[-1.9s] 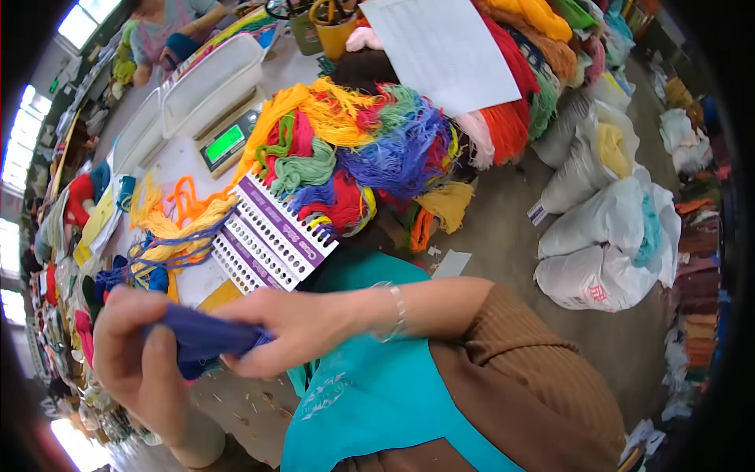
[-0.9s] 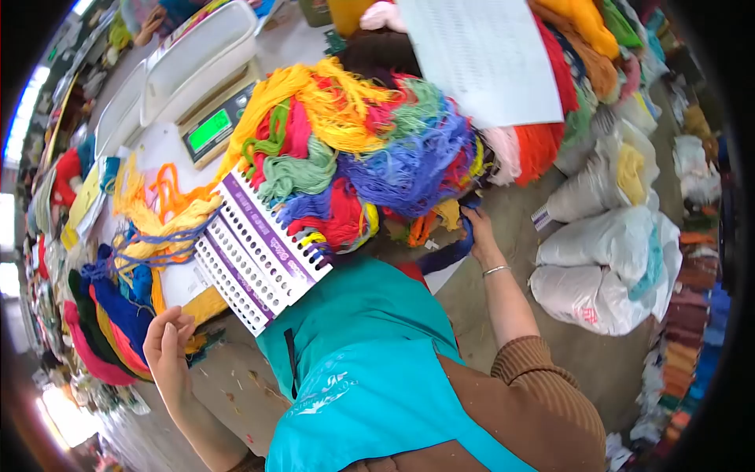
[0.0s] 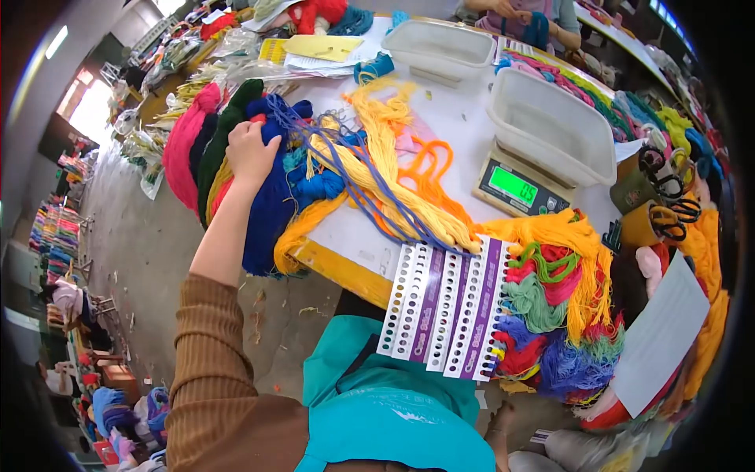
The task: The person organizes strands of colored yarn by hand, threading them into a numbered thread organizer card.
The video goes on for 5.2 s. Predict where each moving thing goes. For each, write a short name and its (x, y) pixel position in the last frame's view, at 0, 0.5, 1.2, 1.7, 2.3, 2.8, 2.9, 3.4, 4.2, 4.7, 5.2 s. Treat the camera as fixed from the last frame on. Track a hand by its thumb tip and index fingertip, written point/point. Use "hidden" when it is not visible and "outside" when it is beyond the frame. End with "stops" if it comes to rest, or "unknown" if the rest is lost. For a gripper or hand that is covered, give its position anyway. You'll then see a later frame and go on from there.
dark blue yarn skein: (270, 201) (262, 187) (175, 252) (233, 346) (311, 347) (334, 348) (348, 355) (353, 359) (317, 373) (326, 358) (294, 395)
left hand: (274, 138)/(260, 125) (261, 123)/(264, 114) (146, 268)/(160, 243) (231, 355)/(225, 329) (303, 334)/(307, 313) (322, 327)/(328, 318) (330, 334)/(339, 328) (322, 336)/(326, 328) (292, 333)/(326, 308) (314, 357)/(325, 331) (191, 391)/(184, 307)
right hand: (505, 398)/(506, 396) (502, 399)/(504, 397) (453, 413)/(452, 418) (319, 381)/(312, 343) (325, 341)/(328, 313) (344, 356)/(342, 340) (355, 358)/(355, 345) (360, 379)/(358, 377) (331, 381)/(333, 375) (338, 362)/(351, 354) (292, 409)/(283, 363)

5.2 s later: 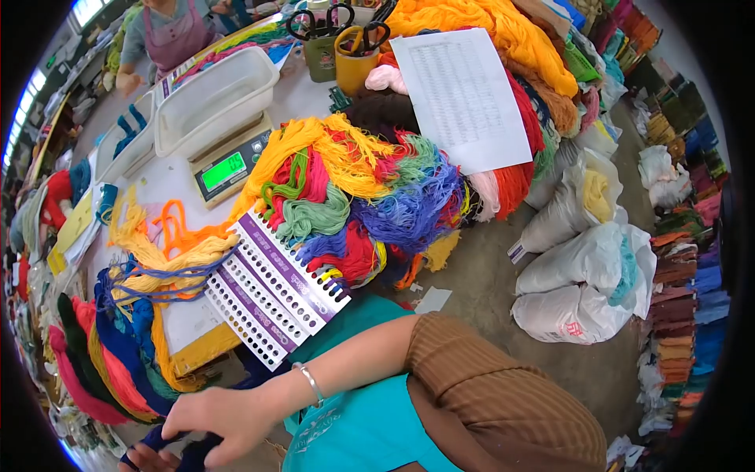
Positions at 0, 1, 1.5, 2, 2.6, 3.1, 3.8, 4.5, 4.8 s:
dark blue yarn skein: (195, 448) (187, 438) (195, 418) (203, 398) (205, 396) (201, 380) (196, 412) (190, 371) (191, 361)
left hand: outside/(114, 448) (136, 466)/(129, 447) unknown
right hand: (218, 461)/(175, 435) (232, 452)/(217, 439) unknown

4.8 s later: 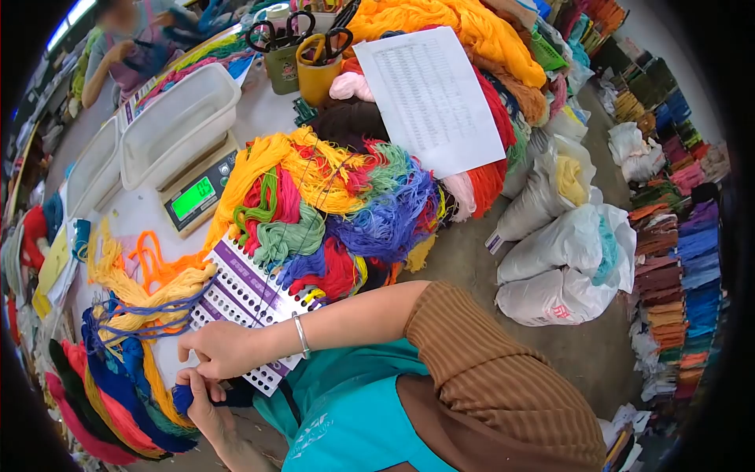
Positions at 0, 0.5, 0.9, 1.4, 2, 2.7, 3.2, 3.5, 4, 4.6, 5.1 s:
dark blue yarn skein: (189, 399) (185, 386) (186, 377) (178, 368) (171, 368) (181, 395) (160, 406) (163, 373) (143, 378) (139, 412) (168, 405)
white and purple thread organizer card: (212, 314) (212, 314) (212, 314) (226, 357) (229, 357) (231, 355) (237, 352) (236, 354) (238, 353) (239, 350) (217, 377)
white and purple thread organizer card: (229, 308) (229, 308) (237, 345) (246, 347) stops
left hand: (189, 372)/(196, 372) (183, 362)/(188, 362) (179, 349)/(190, 342) (184, 331)/(190, 329) (180, 335)/(186, 337) (139, 347)/(141, 359) (115, 367)/(113, 355) (172, 338)/(164, 333) (131, 344)/(133, 345) (77, 373)/(79, 365) (137, 384)/(142, 353)
right hand: (202, 373)/(192, 357) (196, 357)/(199, 353) (190, 312)/(193, 309) (189, 317)/(191, 317) (192, 323)/(196, 315) (186, 320)/(193, 312) (195, 317)/(196, 312) (195, 318)/(194, 314) (196, 315)/(195, 314) (195, 317)/(196, 316) (164, 393)/(164, 390)

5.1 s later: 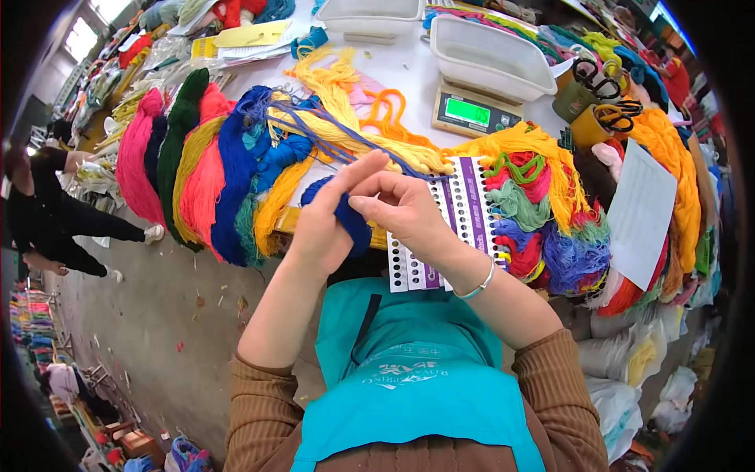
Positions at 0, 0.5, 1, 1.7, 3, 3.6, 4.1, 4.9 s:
dark blue yarn skein: (344, 215) (347, 220) (251, 244) (351, 192) (285, 194) (338, 193) (366, 209) (368, 204)
white and purple thread organizer card: (425, 273) (425, 273) (425, 273) (422, 235) (421, 236) (424, 246) stops
left hand: (342, 169)/(377, 156) (340, 177)/(377, 169) (189, 197)/(203, 186) (401, 183)/(407, 188) (270, 113)/(260, 127) (327, 142)/(366, 131) (376, 171)/(407, 160) (381, 172)/(408, 161)
right hand: (358, 202)/(355, 200) (413, 174)/(409, 174) (674, 112)/(671, 108) (414, 178)/(416, 181) (409, 173)/(411, 173) (378, 180)/(375, 173) (389, 187)/(386, 187) (397, 184)/(394, 187)

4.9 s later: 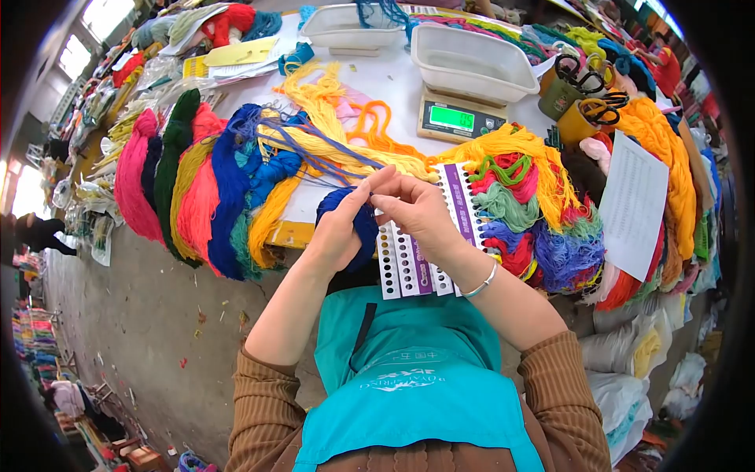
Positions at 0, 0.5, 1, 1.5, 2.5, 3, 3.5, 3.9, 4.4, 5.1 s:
dark blue yarn skein: (354, 215) (345, 209) (255, 241) (345, 209) (368, 192) (368, 189) (375, 210) (319, 214) (264, 197) (366, 221)
white and purple thread organizer card: (441, 277) (441, 277) (441, 277) (441, 277) (445, 241) (443, 243) stops
left hand: (364, 183)/(391, 171) (375, 186)/(400, 178) (183, 198)/(188, 193) (402, 196)/(408, 202) (416, 192)/(419, 200) (414, 189)/(414, 194) (416, 182)/(415, 188) (326, 131)/(324, 149) (243, 118)/(254, 119) (374, 175)/(404, 170)
right hand: (380, 194)/(378, 197) (395, 194)/(394, 196) (649, 135)/(654, 147) (446, 182)/(445, 184) (429, 193)/(432, 194) (421, 194)/(428, 193) (422, 174)/(424, 180) (424, 184)/(423, 183) (424, 188)/(424, 184) (386, 198)/(382, 197)

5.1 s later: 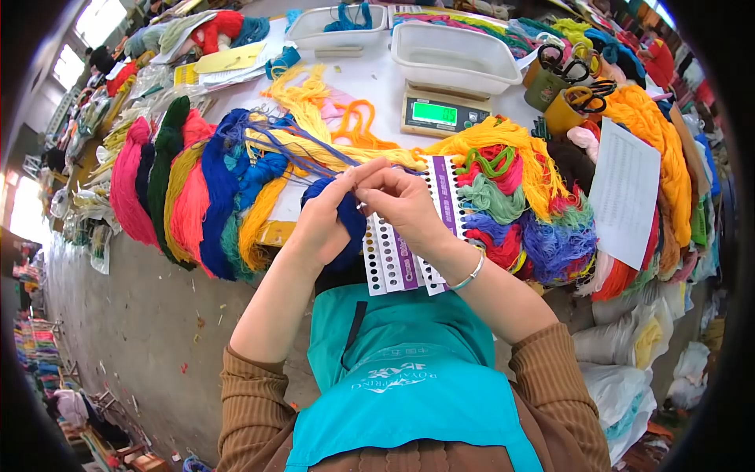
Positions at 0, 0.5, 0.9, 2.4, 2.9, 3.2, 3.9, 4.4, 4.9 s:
dark blue yarn skein: (344, 215) (233, 231) (330, 211) (372, 190) (372, 179) (384, 177) (225, 222) (227, 272) (263, 336)
white and purple thread organizer card: (446, 206) (446, 206) (446, 206) (455, 224) (450, 227) (451, 226) (452, 229) (421, 219) (421, 219)
left hand: (349, 170)/(381, 164) (152, 182)/(160, 167) (334, 156)/(355, 156) (426, 179)/(426, 184) (426, 173)/(430, 184) (427, 184)/(427, 194) (174, 170)/(180, 165) (207, 254)/(198, 216) (297, 355)/(308, 340)
right hand: (362, 191)/(359, 191) (647, 129)/(646, 137) (515, 135)/(512, 134) (434, 177)/(437, 178) (426, 178)/(434, 177) (430, 170)/(434, 174) (431, 181)/(430, 178) (268, 290)/(264, 277) (264, 315)/(249, 304)

